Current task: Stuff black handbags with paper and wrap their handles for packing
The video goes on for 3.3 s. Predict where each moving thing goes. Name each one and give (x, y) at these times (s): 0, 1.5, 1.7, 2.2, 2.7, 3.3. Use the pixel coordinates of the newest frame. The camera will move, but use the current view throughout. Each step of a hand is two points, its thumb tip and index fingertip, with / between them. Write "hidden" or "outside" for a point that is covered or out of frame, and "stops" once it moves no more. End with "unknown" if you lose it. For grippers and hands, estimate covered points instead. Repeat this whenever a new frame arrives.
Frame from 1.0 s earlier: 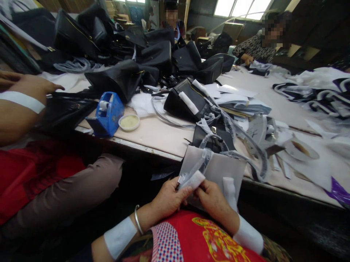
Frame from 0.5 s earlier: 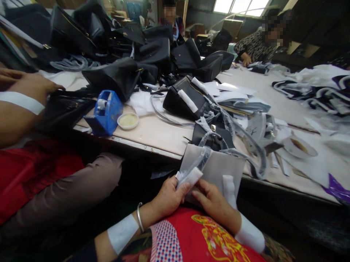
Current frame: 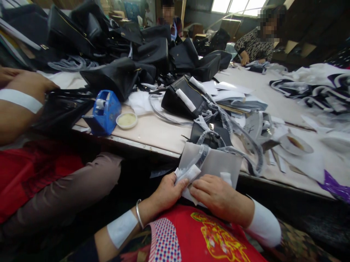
plastic-wrapped bag strap: (190, 170) (184, 181) (184, 180) (184, 181) (185, 181) (186, 185)
left hand: (188, 179)/(187, 181) (187, 183)/(186, 193) (186, 184)/(187, 192) (186, 180)/(183, 192) (189, 185)/(188, 193) (190, 190)/(191, 191)
right hand: (195, 195)/(191, 195) (184, 178)/(184, 181) (181, 185)/(185, 181) (183, 176)/(185, 181) (186, 185)/(189, 185) (187, 181)/(186, 182)

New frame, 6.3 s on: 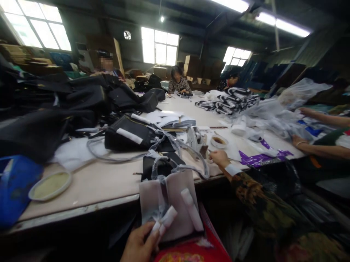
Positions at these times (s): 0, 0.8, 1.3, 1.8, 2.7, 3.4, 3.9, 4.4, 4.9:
plastic-wrapped bag strap: (163, 220) (145, 231) (143, 230) (146, 228) (145, 225) (139, 223) (149, 222) (152, 220) (149, 213)
left hand: (162, 226)/(162, 238) (160, 230)/(158, 227) (158, 232)/(159, 227) (160, 230)/(160, 226) (156, 225)/(152, 223) (149, 223)/(150, 222) (162, 232)/(153, 229) (159, 230)/(155, 228) (156, 230)/(151, 231)
right hand: (209, 152)/(212, 156) (163, 227)/(166, 240) (161, 225)/(166, 239) (162, 233)/(168, 243) (168, 233)/(169, 229) (155, 228)/(159, 236) (161, 215)/(162, 209) (160, 211)/(164, 222) (165, 193)/(165, 199)

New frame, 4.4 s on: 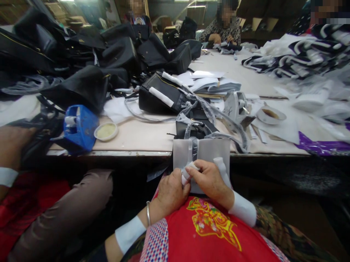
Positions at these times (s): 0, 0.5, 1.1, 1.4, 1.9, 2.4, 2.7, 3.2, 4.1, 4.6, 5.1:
black handbag covered with a white sheet: (200, 153) (200, 153) (200, 153) (201, 157) (201, 160) (200, 166) (197, 165) (222, 171) stops
plastic-wrapped bag strap: (188, 172) (184, 166) (197, 174) (190, 172) (195, 183) stops
plastic-wrapped bag strap: (237, 135) (237, 135) (237, 135) (237, 135) (237, 135) (237, 135) (237, 135) (233, 120) (216, 111) (213, 121) (205, 123)
white foam wrapping strip: (222, 170) (222, 170) (222, 170) (224, 176) (234, 183) stops
left hand: (184, 181)/(181, 179) (182, 180)/(178, 180) (182, 171)/(180, 176) (179, 168)/(172, 171) (173, 166)/(172, 166) (170, 161)/(167, 161) (165, 161)/(161, 162) (225, 151)/(219, 151) unknown
right hand: (188, 168)/(191, 176) (196, 154)/(194, 160) (195, 168)/(190, 162) (224, 164)/(219, 160) (230, 172)/(221, 172) (226, 176)/(214, 179) (239, 164)/(229, 162) (242, 130)/(237, 132) (247, 138)/(237, 127) (225, 141)/(220, 152) (217, 136)/(206, 148)

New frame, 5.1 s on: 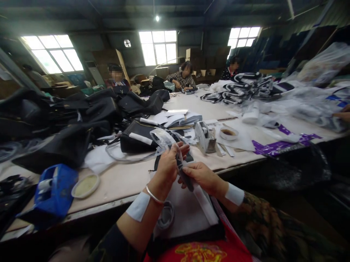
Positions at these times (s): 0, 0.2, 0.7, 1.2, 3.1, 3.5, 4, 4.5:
plastic-wrapped bag strap: (176, 156) (179, 155) (188, 167) (185, 161) (185, 161) (185, 163) (176, 166) (181, 167)
left hand: (174, 142)/(182, 143) (178, 145)/(185, 146) (157, 110)/(165, 111) (193, 167)/(190, 178) (189, 183)/(188, 189) (189, 190)/(191, 196) (181, 182)/(179, 192) (186, 192)/(189, 199)
right hand: (182, 168)/(181, 178) (181, 169)/(183, 179) (221, 222)/(233, 234) (193, 181)/(197, 190) (190, 186)/(192, 194) (185, 185)/(185, 189) (186, 192)/(187, 198) (182, 183)/(189, 190)

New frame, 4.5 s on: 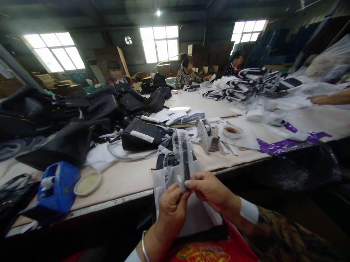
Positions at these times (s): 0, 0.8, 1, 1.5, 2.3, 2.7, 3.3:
plastic-wrapped bag strap: (184, 166) (186, 169) (178, 172) (183, 175) (187, 179) (184, 175) (186, 179)
white foam wrapping strip: (212, 214) (212, 214) (212, 214) (212, 214) (212, 214) (209, 205) (206, 198)
left hand: (189, 192)/(193, 199) (191, 199)/(196, 197) (186, 189)/(185, 196) (192, 201)/(196, 200) (192, 197)/(194, 197) (187, 179)/(193, 184) (195, 185)/(194, 192)
right hand: (185, 182)/(192, 189) (189, 187)/(193, 192) (189, 196)/(192, 203) (188, 186)/(194, 195) (188, 183)/(193, 190) (190, 195)/(187, 195) (210, 207)/(210, 204)

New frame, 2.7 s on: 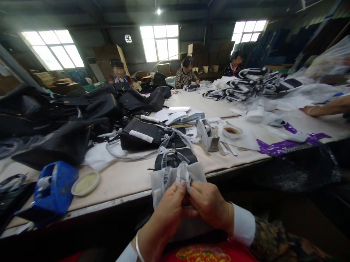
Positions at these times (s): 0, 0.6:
white foam wrapping strip: (208, 207) (205, 200)
left hand: (186, 181)/(192, 186) (194, 186)/(193, 194)
right hand: (189, 197)/(186, 197) (208, 209)/(209, 206)

